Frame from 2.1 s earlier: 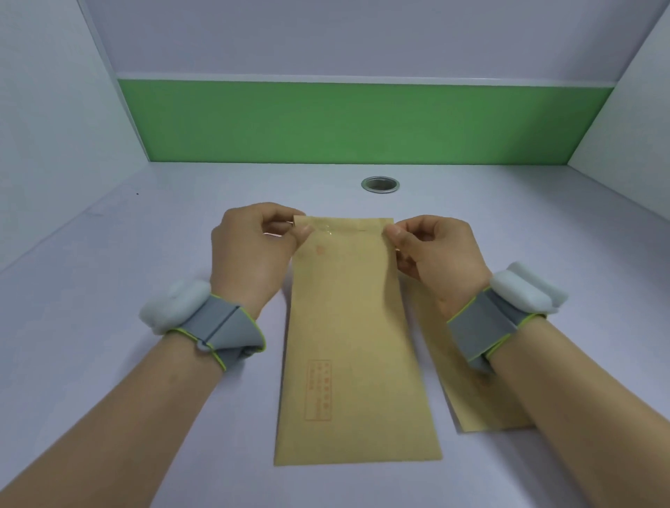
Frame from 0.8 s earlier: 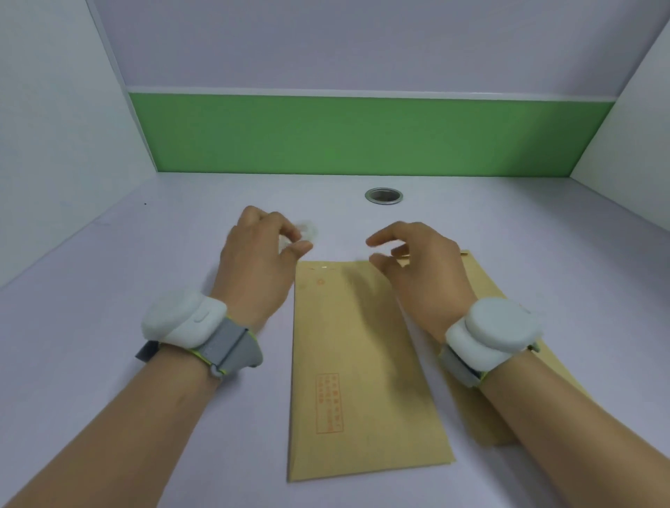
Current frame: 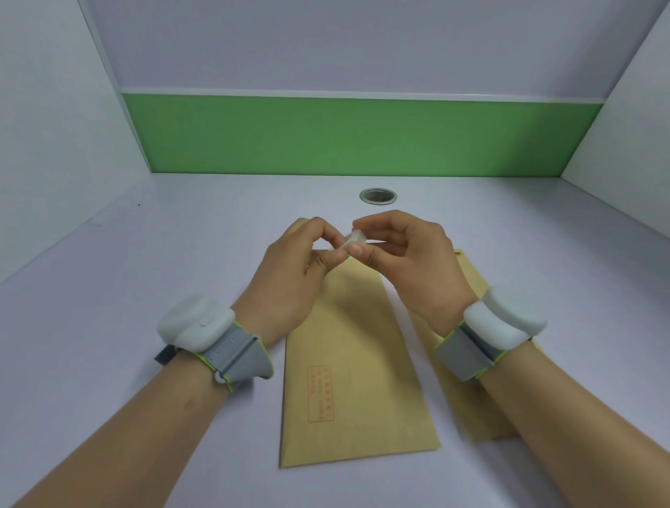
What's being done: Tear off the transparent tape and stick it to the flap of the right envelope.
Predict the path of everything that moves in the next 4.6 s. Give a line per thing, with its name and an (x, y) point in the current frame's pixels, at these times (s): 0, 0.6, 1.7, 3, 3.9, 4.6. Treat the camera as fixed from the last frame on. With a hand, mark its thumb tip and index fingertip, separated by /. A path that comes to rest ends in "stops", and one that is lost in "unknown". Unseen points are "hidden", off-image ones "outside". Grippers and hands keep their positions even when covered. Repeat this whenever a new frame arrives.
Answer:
left hand: (343, 245)/(345, 248) (346, 253)/(355, 242) (356, 249)/(359, 251) (337, 248)/(362, 236) (342, 243)/(351, 231) (332, 244)/(328, 227)
right hand: (346, 246)/(352, 225) (366, 241)/(361, 222) (358, 241)/(349, 227) (378, 222)/(347, 228) (378, 219)/(356, 218) (364, 240)/(363, 226)

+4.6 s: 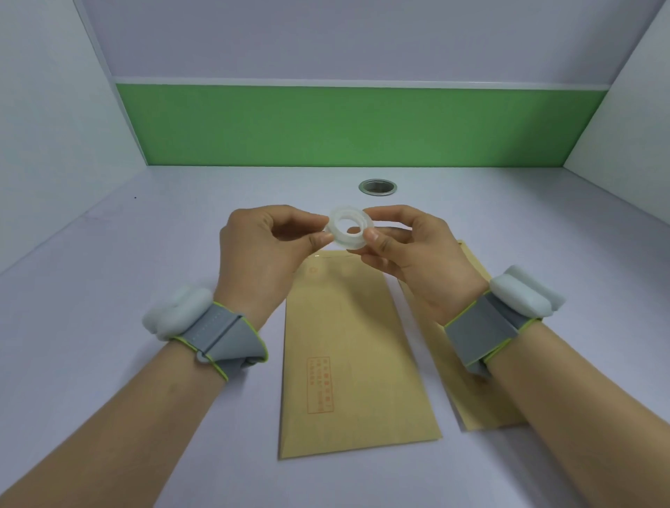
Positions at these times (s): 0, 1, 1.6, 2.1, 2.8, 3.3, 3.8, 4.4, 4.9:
roll of transparent tape: (350, 227) (346, 233) (352, 242) (346, 250) (339, 252) (327, 251) (340, 241) (351, 236) (353, 233)
left hand: (330, 234)/(327, 217) (379, 254)/(368, 207) (354, 238)/(381, 206) (340, 239)/(371, 231) (337, 238)/(338, 245) (331, 236)/(329, 244) (331, 229)/(348, 230) (326, 232)/(327, 230) (336, 228)/(342, 233)
right hand: (363, 230)/(362, 216) (353, 231)/(359, 228) (352, 235)/(361, 244) (353, 238)/(368, 243) (341, 245)/(358, 228) (333, 250)/(339, 228) (349, 232)/(350, 227) (356, 227)/(358, 220) (347, 233)/(348, 221)

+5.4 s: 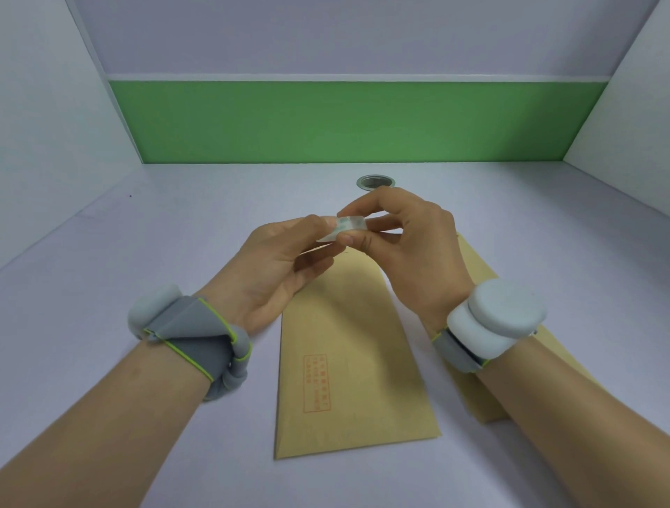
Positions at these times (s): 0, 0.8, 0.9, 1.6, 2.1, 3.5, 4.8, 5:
roll of transparent tape: (343, 228) (346, 231) (330, 230) (336, 233) (345, 228) (337, 239) (346, 248) (339, 243)
left hand: (332, 223)/(346, 225) (337, 224)/(350, 240) (328, 216)/(347, 227) (321, 229)/(350, 234) (325, 224)/(356, 227) (331, 233)/(357, 234) (339, 230)/(359, 249) (332, 227)/(351, 250)
right hand: (338, 228)/(340, 214) (329, 235)/(332, 219) (331, 232)/(339, 212) (347, 222)/(350, 220) (354, 215)/(358, 213) (342, 234)/(342, 230) (347, 237)/(344, 234) (357, 234)/(341, 233)

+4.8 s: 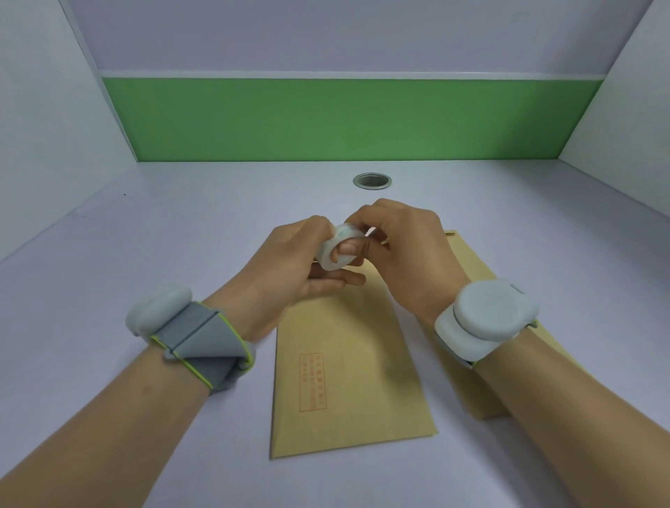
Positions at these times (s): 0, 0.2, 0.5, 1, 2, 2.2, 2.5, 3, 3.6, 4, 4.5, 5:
roll of transparent tape: (341, 246) (334, 242) (335, 245) (333, 243) (334, 230) (336, 220) (332, 220) (333, 224) (318, 220) (324, 226) (328, 233) (296, 241)
left hand: (334, 228)/(355, 248) (327, 225)/(346, 249) (326, 233)/(330, 261) (329, 226)/(340, 257) (323, 227)/(350, 251) (339, 216)/(360, 241) (345, 221)/(357, 242) (364, 236)/(346, 218) (344, 226)/(326, 216) (359, 245)/(334, 224) (341, 248)/(331, 242) (330, 244)/(297, 259)
right hand: (343, 236)/(340, 233) (353, 232)/(337, 231) (355, 234)/(336, 236) (358, 233)/(337, 234) (362, 224)/(338, 197) (353, 207)/(344, 201) (353, 210)/(349, 214) (359, 211)/(361, 211) (364, 205)/(354, 197) (347, 225)/(341, 210) (362, 228)/(351, 226) (346, 234)/(350, 232)

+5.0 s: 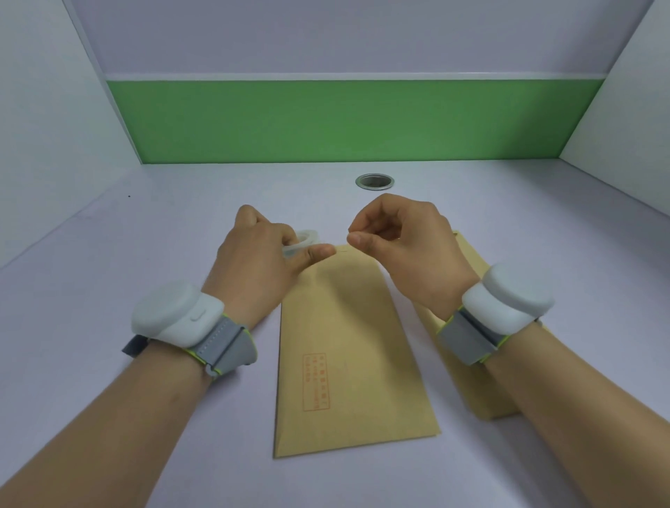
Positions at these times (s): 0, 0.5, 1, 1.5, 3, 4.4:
roll of transparent tape: (299, 241) (296, 236) (312, 249) (298, 236) (319, 247) (320, 249)
left hand: (333, 244)/(300, 258) (345, 235)/(294, 221) (337, 259)/(350, 240) (324, 229)/(320, 225) (352, 258)/(331, 235) (326, 251)/(309, 267)
right hand: (349, 234)/(353, 232) (357, 228)/(359, 223) (371, 226)/(369, 224) (370, 226)/(369, 226) (356, 238)/(345, 238) (335, 245)/(336, 247)

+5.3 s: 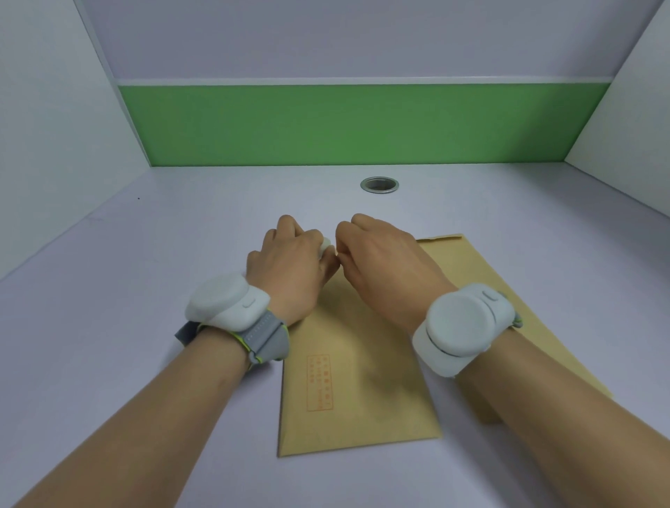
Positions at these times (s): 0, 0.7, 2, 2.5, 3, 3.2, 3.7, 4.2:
brown paper envelope: (484, 281) (484, 281) (484, 281) (451, 329) (434, 325) (400, 348) (385, 344) (385, 339)
roll of transparent tape: (325, 246) (287, 233) (257, 244) stops
left hand: (329, 242)/(311, 257) (298, 230)/(279, 246) (401, 256)/(375, 216) (396, 249)/(399, 237) (400, 225)/(402, 213) (357, 228)/(366, 224) (335, 237)/(341, 215) (336, 230)/(339, 219)
right hand: (352, 249)/(346, 253) (363, 234)/(351, 240) (412, 241)/(401, 235) (420, 215)/(421, 210) (456, 184)/(443, 164) (425, 198)/(410, 176) (384, 219)/(379, 205) (376, 223)/(361, 220)

